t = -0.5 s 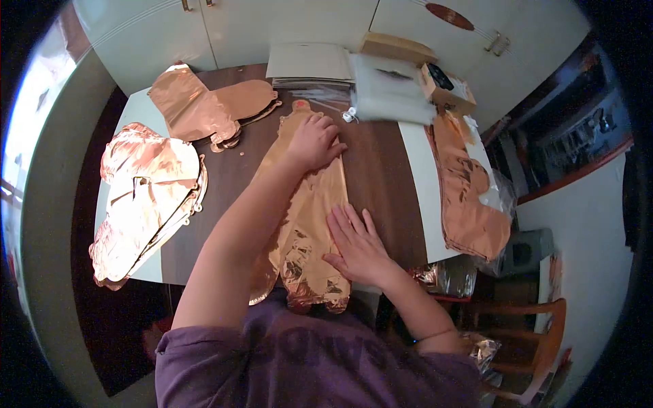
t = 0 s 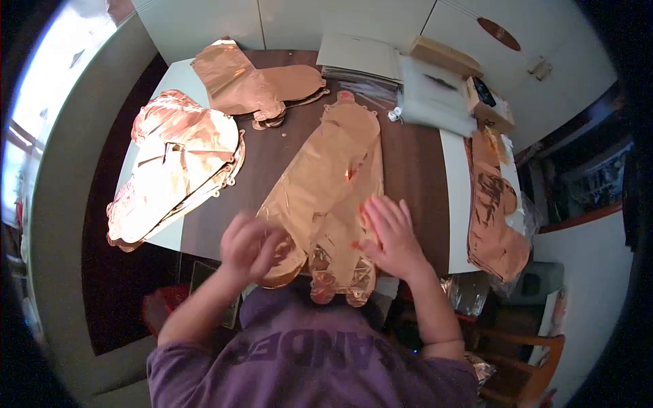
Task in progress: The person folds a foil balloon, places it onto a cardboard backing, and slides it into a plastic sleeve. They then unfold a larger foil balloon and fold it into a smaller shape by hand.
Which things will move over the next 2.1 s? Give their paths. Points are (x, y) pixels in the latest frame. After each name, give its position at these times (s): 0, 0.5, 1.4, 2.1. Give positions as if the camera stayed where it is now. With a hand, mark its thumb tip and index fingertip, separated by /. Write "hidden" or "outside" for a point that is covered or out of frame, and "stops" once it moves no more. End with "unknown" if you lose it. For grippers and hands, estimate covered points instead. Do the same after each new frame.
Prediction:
left hand: (277, 230)/(274, 222) (293, 282)/(291, 273) (334, 237)/(336, 192) (336, 171)/(331, 131)
right hand: (360, 242)/(368, 203) (361, 234)/(364, 197) (360, 234)/(359, 212) (309, 287)/(316, 256)

